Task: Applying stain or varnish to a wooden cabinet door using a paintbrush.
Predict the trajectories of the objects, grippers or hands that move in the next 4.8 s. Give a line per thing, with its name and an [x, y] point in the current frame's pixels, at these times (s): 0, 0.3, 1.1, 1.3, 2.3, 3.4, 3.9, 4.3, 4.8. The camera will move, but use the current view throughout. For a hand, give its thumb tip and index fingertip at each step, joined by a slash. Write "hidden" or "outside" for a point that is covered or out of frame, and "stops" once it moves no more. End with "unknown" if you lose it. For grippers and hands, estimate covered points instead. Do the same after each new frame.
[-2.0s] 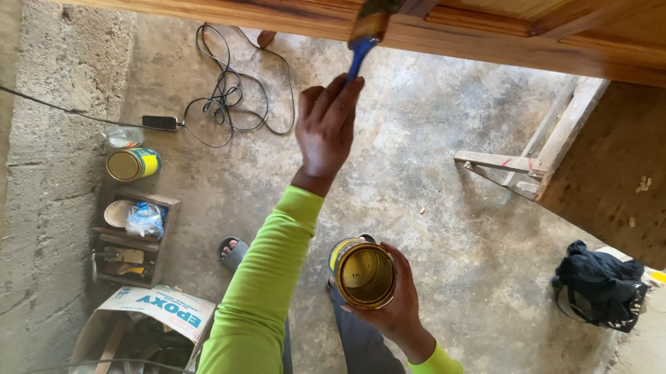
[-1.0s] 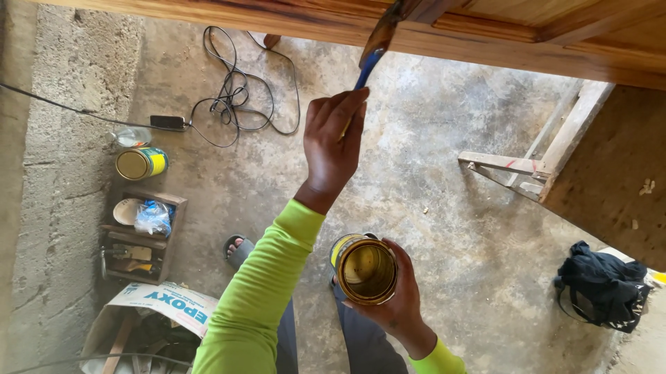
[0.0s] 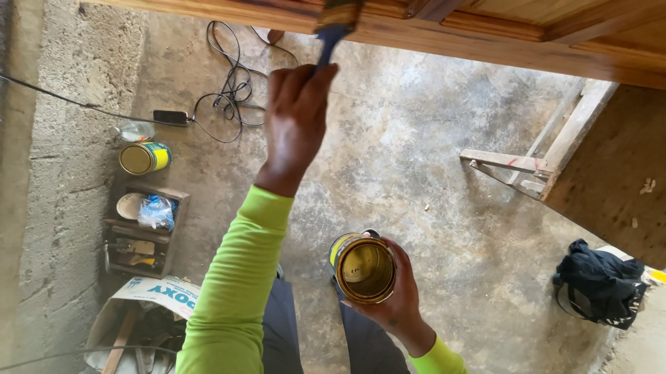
blue-handled paintbrush: [331, 36] [364, 64] [353, 64] [379, 64] [408, 55] [338, 48] [251, 56] [368, 60] [163, 61]
open yellow varnish can: [363, 269] [360, 270] [369, 276] [369, 277] [368, 281] [361, 278] [360, 279] [359, 280] [339, 286]
left hand: [331, 76]/[332, 64] [361, 110]/[368, 97] [359, 115]/[364, 101] [373, 106]/[377, 102] [398, 112]/[390, 119] [326, 93]/[337, 75] [276, 96]/[266, 74] [355, 108]/[363, 84] [188, 82]/[184, 64]
right hand: [344, 299]/[387, 239] [340, 298]/[385, 240] [349, 305]/[395, 246] [349, 308]/[393, 248] [347, 311]/[393, 253] [341, 308]/[384, 250] [342, 310]/[381, 250] [343, 311]/[383, 252] [324, 317]/[359, 256]

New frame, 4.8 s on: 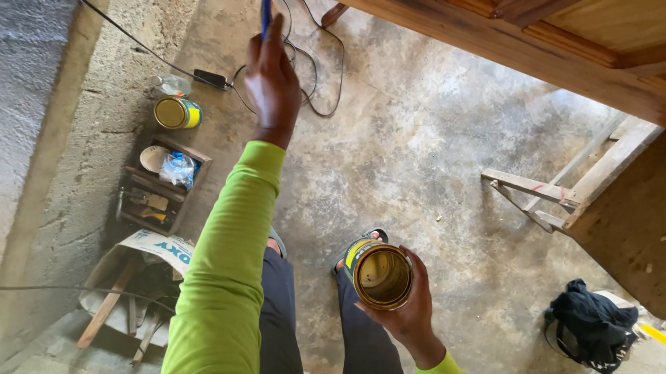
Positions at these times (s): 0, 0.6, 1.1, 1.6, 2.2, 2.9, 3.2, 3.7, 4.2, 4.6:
blue-handled paintbrush: [266, 12] [375, 29] outside outside outside outside outside outside outside outside
open yellow varnish can: [380, 274] [357, 269] [330, 266] [320, 266] [294, 260] [298, 257] [305, 253] [324, 260] [320, 265] [302, 262]
left hand: [282, 39]/[285, 19] [357, 76]/[363, 48] [195, 12]/outside [277, 14]/outside outside outside outside [306, 10]/outside outside [311, 10]/outside
right hand: [358, 302]/[407, 249] [335, 297]/[381, 243] [312, 295]/[358, 238] [303, 297]/[348, 238] [273, 294]/[325, 232] [273, 287]/[331, 231] [280, 284]/[336, 222] [305, 294]/[352, 228] [303, 299]/[349, 231] [281, 294]/[332, 231]

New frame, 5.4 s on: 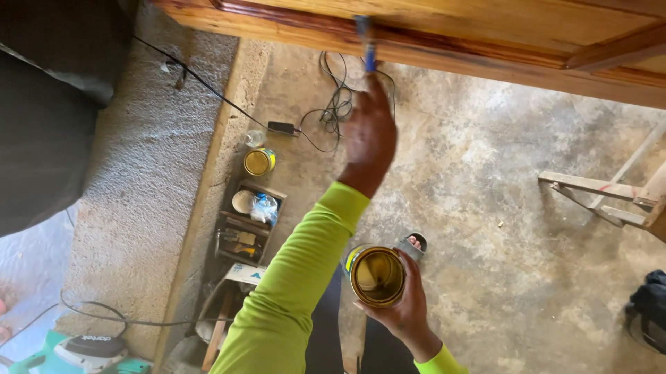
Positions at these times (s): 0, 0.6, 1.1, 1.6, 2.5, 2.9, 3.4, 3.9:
blue-handled paintbrush: [369, 56] [328, 67] [507, 85] [502, 87] [529, 85] [578, 81] [567, 81] [492, 77]
open yellow varnish can: [377, 275] [410, 286] [442, 303] [457, 301] stops
left hand: [370, 95]/[356, 70] [334, 90]/[325, 73] [496, 137]/[498, 106] [477, 126]/[480, 103] [519, 115]/[516, 95] [549, 120]/[549, 86] [542, 118]/[554, 88] [485, 105]/[468, 82]
right hand: [359, 302]/[401, 251] [393, 313]/[433, 262] [427, 332]/[468, 281] [439, 329]/[483, 281] stops

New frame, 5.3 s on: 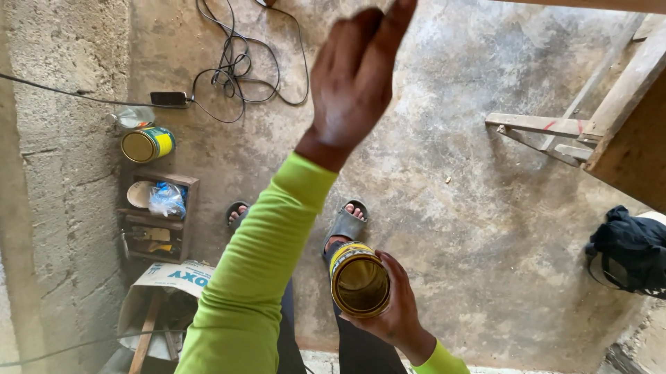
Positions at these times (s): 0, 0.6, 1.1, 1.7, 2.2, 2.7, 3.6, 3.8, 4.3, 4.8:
blue-handled paintbrush: hidden [279, 13] [411, 4] [406, 20] [403, 17] [377, 21] [391, 30] [413, 14] [305, 23] outside
left hand: [384, 26]/outside [294, 27]/outside [398, 59]/[388, 21] [397, 74]/[384, 39] [402, 72]/[392, 48] [373, 70]/[362, 46] [386, 85]/[372, 57] [398, 77]/[404, 70] [320, 69]/[317, 32] [326, 56]/[321, 22]

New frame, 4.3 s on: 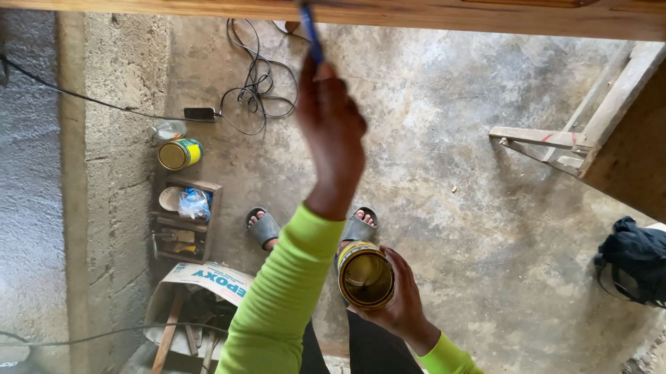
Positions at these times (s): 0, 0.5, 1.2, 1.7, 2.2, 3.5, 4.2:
blue-handled paintbrush: [311, 33] [326, 9] [398, 86] [251, 197] [70, 324] [84, 238] [169, 233]
open yellow varnish can: [365, 275] [363, 275] [359, 274] [351, 241] [286, 213] [155, 216] [205, 227]
left hand: [324, 69]/[322, 42] [329, 58]/[325, 33] [385, 133]/[385, 112] [238, 242]/[247, 215] [102, 329]/[66, 318] [92, 243]/[78, 229] [175, 237]/[157, 229]
right hand: [351, 306]/[388, 250] [350, 305]/[385, 250] [343, 303]/[382, 248] [333, 270]/[381, 214] [266, 244]/[316, 182] [142, 261]/[175, 181] [183, 263]/[231, 193]

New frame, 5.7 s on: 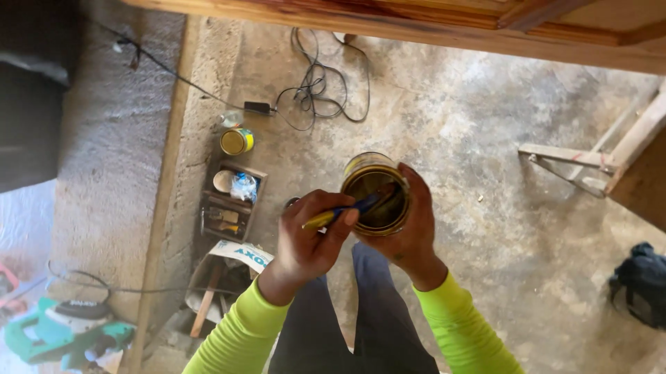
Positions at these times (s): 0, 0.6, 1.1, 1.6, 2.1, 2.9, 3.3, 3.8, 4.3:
blue-handled paintbrush: [359, 206] [324, 197] [310, 191] [355, 183] [391, 108] outside outside outside outside
open yellow varnish can: [375, 195] [361, 188] [362, 188] [412, 167] [453, 130] [442, 151] [437, 157] [406, 161] [382, 164]
left hand: [354, 211]/[348, 200] [288, 188]/[301, 188] [264, 181]/[281, 183] [310, 203]/[321, 190] [347, 130]/[358, 118] [311, 28]/[323, 8] [377, 24]/[387, 9] [253, 40]/[247, 20] [331, 38]/[334, 20]
right hand: [349, 222]/[409, 173] [339, 223]/[391, 160] [336, 221]/[388, 161] [381, 197]/[450, 140] [419, 157]/[495, 104] [414, 176]/[476, 126] [409, 182]/[470, 134] [383, 187]/[434, 136] [359, 190]/[407, 139]

